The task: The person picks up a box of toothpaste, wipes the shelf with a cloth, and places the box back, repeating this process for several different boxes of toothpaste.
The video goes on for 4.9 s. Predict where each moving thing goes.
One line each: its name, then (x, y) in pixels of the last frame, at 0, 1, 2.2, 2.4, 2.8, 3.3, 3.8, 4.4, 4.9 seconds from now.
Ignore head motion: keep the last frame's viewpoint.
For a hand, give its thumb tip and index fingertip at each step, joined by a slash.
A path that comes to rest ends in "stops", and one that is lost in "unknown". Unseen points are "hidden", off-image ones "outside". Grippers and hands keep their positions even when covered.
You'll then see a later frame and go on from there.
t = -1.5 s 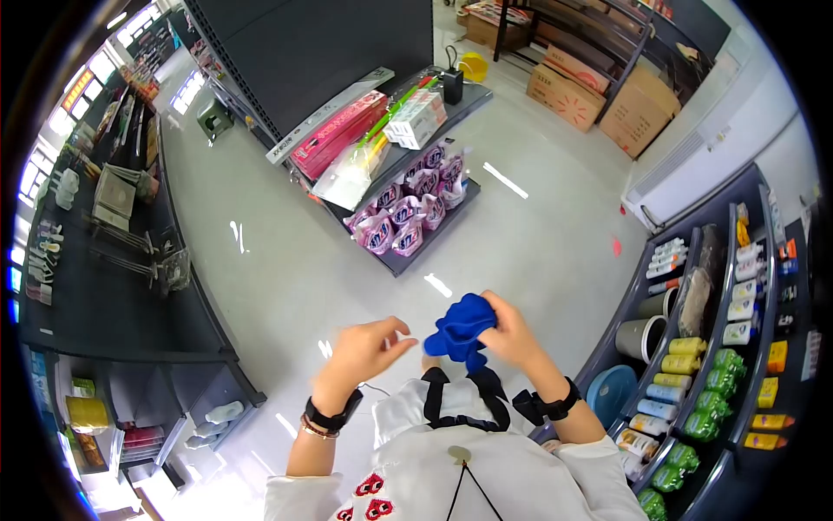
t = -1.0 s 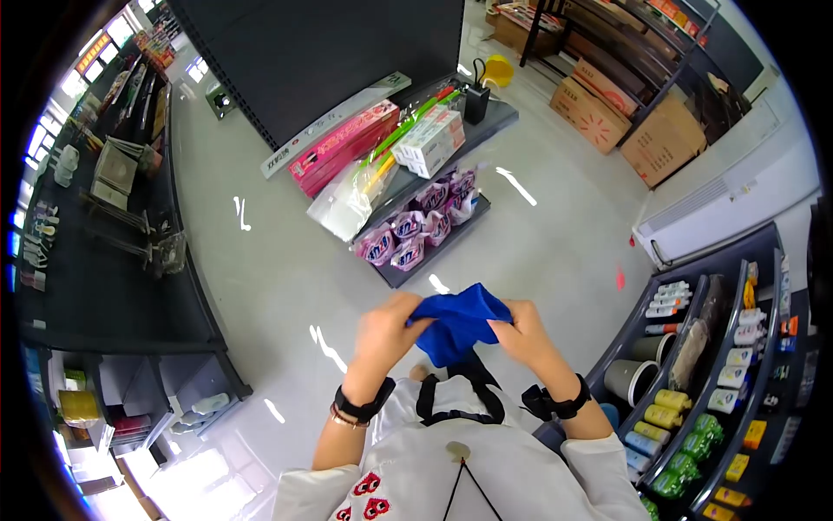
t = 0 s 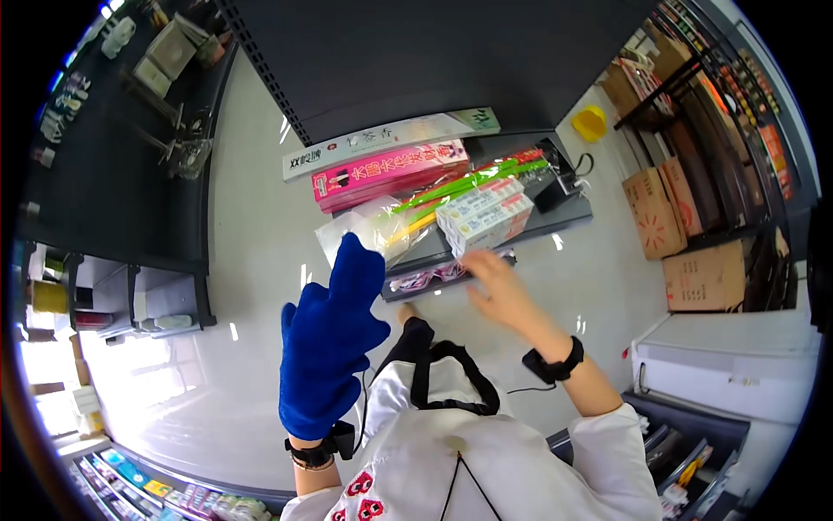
blue cleaning cloth: (328, 341) (421, 346) (324, 373) (324, 366) (319, 356) (321, 371) (293, 360) (313, 350) (367, 345)
white Crest toothpaste box: (491, 224) (491, 224) (491, 235) (499, 240) (374, 322) (356, 324) (359, 310) (365, 301) (408, 219)
left hand: (353, 379)/(332, 317) (446, 336)/(407, 298) (350, 374)/(327, 328) (346, 370)/(326, 320) (362, 327)/(329, 267) (367, 333)/(276, 309) (333, 316)/(270, 297) (349, 323)/(302, 288) (372, 328)/(341, 309)
right hand: (471, 288)/(461, 257) (568, 175)/(558, 160) (482, 247)/(481, 227) (467, 269)/(485, 219) (339, 369)/(321, 294) (385, 384)/(365, 316) (403, 335)/(375, 301) (376, 345)/(366, 296) (401, 262)/(390, 218)

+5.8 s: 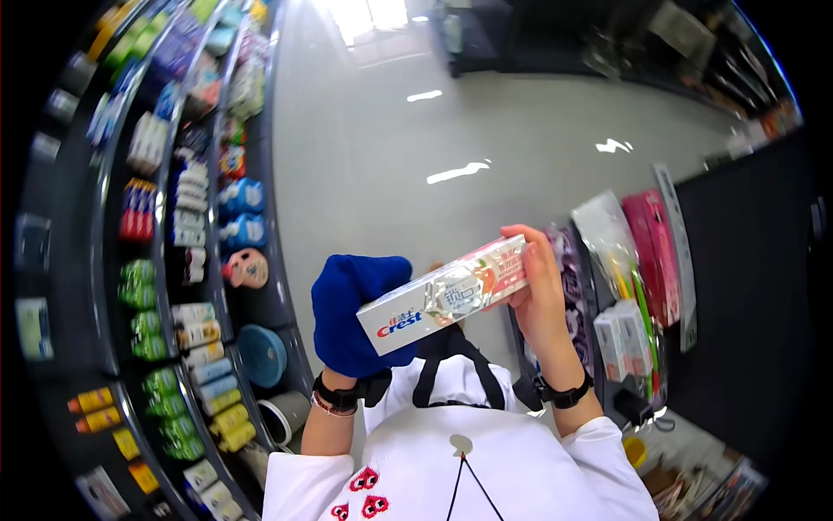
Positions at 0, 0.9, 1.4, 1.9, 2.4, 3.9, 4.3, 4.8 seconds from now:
blue cleaning cloth: (349, 306) (177, 447) (162, 423) (153, 408) (149, 402) (524, 250) (571, 225) (632, 231)
white Crest toothpaste box: (445, 294) (174, 399) (83, 329) (93, 325) stops
white Crest toothpaste box: (637, 337) (637, 337) (637, 337) (637, 337) (637, 337) (637, 337) (637, 337) (662, 305)
left hand: (427, 318)/(393, 284) (169, 415)/(156, 422) (159, 402)/(154, 409) (153, 387)/(146, 396) (149, 382)/(142, 383) (519, 275)/(542, 289) (585, 255)/(599, 256) (643, 277)/(654, 247)
right hand: (536, 243)/(503, 231) (169, 393)/(160, 380) (84, 319)/(74, 315) (89, 315)/(84, 315) (87, 315)/(78, 313) (565, 365)/(582, 366) (627, 350)/(654, 338) (660, 314)/(658, 313)

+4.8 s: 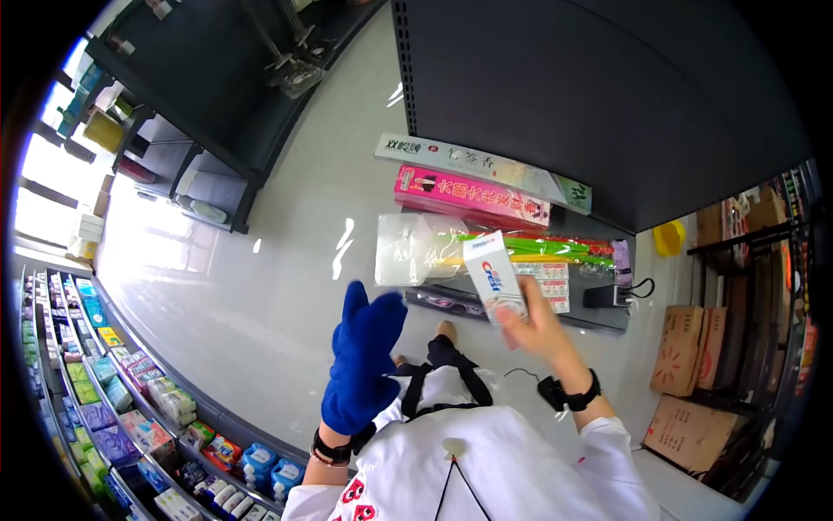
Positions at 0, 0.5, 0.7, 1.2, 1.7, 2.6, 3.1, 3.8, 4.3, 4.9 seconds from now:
blue cleaning cloth: (362, 358) (339, 406) (322, 408) (246, 444) (292, 439) (247, 435) (257, 453) (222, 502) outside outside
white Crest toothpaste box: (495, 283) (338, 324) (311, 368) (298, 428) (253, 371) (267, 418) (248, 425) (244, 456) outside outside
left hand: (414, 369)/(403, 314) (387, 386)/(345, 355) (357, 422)/(348, 403) (254, 434)/(247, 417) (319, 432)/(289, 401) (235, 424)/(249, 403) (254, 437)/(244, 409) (213, 476)/(191, 467) outside outside
right hand: (495, 309)/(504, 283) (342, 354)/(347, 336) (321, 398)/(325, 377) (294, 428)/(287, 420) (269, 404)/(269, 372) (269, 436)/(264, 403) (277, 448)/(246, 425) (268, 446)/(231, 437) outside outside

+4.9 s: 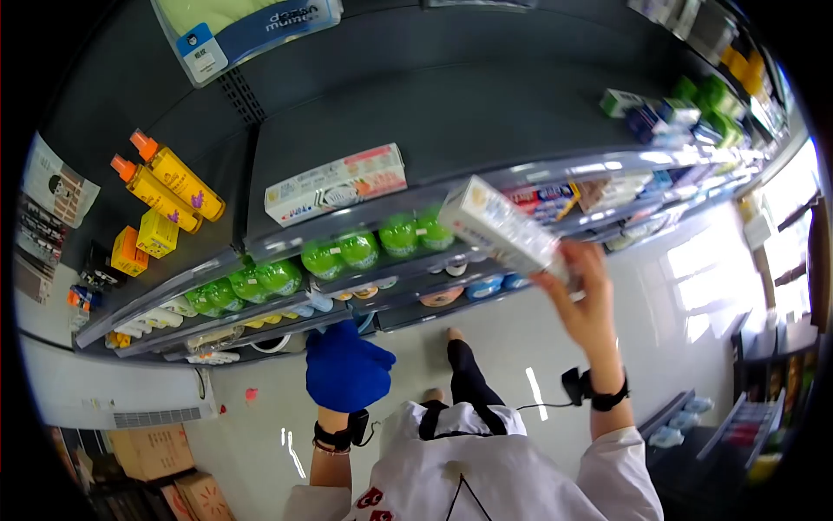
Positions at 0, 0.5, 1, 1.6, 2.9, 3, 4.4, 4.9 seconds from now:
blue cleaning cloth: (346, 369) (339, 334) (337, 342) (333, 357) outside outside outside outside
white Crest toothpaste box: (508, 234) (467, 142) (442, 149) (443, 150) hidden hidden hidden (458, 162)
left hand: (381, 355)/(376, 328) (371, 314)/(370, 299) (362, 319)/(364, 304) (355, 335)/(356, 321) outside outside outside outside
right hand: (540, 276)/(557, 246) (504, 148)/(496, 118) (482, 159)/(470, 128) (495, 154)/(477, 125) (422, 466)/(420, 465) (416, 483)/(414, 483) outside outside

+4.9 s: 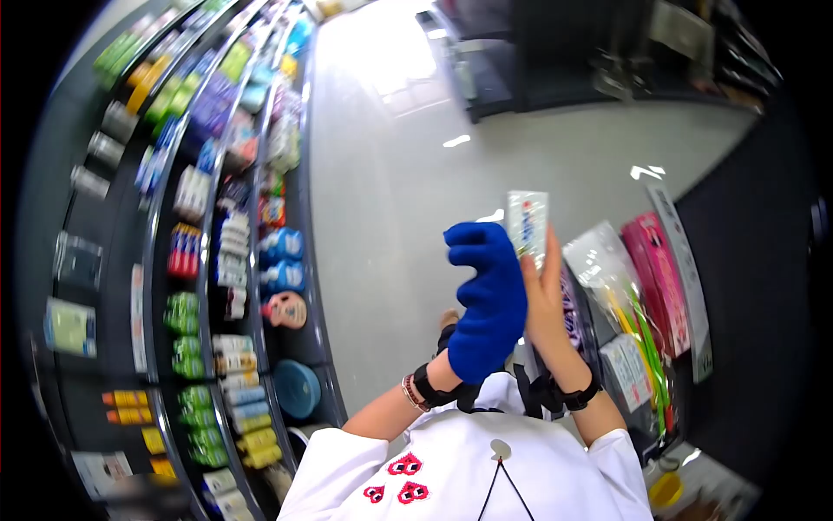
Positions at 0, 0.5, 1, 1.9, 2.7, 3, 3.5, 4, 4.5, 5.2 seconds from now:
blue cleaning cloth: (487, 300) (324, 317) (267, 323) (183, 325) (177, 373) (192, 395) (190, 404) (185, 401) (186, 401) (194, 409)
white Crest toothpaste box: (138, 289) (138, 289) (138, 289) (138, 289) (138, 289) (138, 289) (138, 289) (137, 295) (125, 336) (132, 350)
white Crest toothpaste box: (527, 234) (350, 272) (251, 286) (191, 285) (123, 318) (123, 348) (138, 347) stops
left hand: (508, 282)/(498, 253) (343, 281)/(320, 258) (289, 312)/(271, 296) (192, 303)/(180, 308) (178, 358)/(169, 352) (188, 385)/(189, 383) (185, 413)/(189, 402) (183, 386)/(182, 385) (184, 387)/(184, 385) (190, 394)/(191, 395)
right hand: (523, 255)/(539, 218) (349, 289)/(352, 260) (259, 300)/(254, 282) (180, 307)/(186, 292) (127, 324)/(120, 321) (121, 340)/(113, 347) (130, 337)/(131, 348) (137, 291)/(133, 295) (125, 330)/(120, 332) (137, 343)/(130, 346)

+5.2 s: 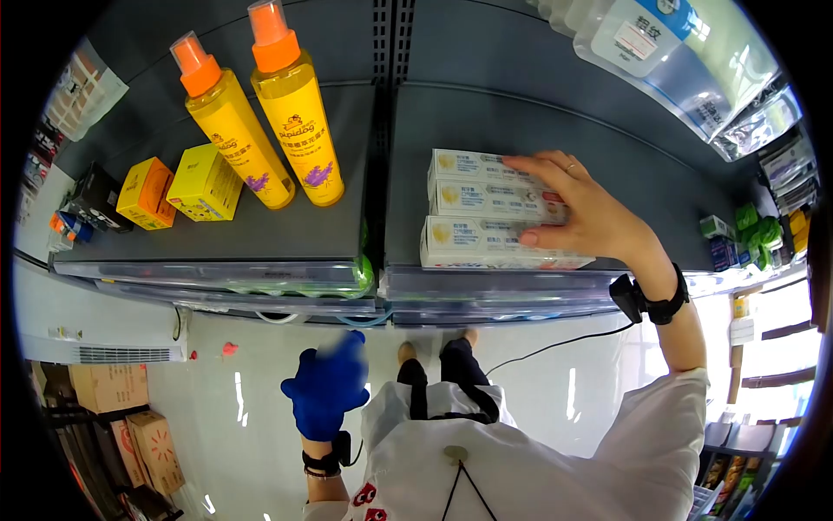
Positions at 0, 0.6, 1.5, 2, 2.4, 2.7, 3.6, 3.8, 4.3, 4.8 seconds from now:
blue cleaning cloth: (327, 387) (367, 424) outside outside outside outside hidden outside outside outside
left hand: (360, 379)/(356, 343) (323, 418)/(371, 392) outside outside outside outside unknown
right hand: (521, 242)/(510, 162) (562, 205)/(571, 169) outside/(333, 515) outside outside outside outside outside unknown

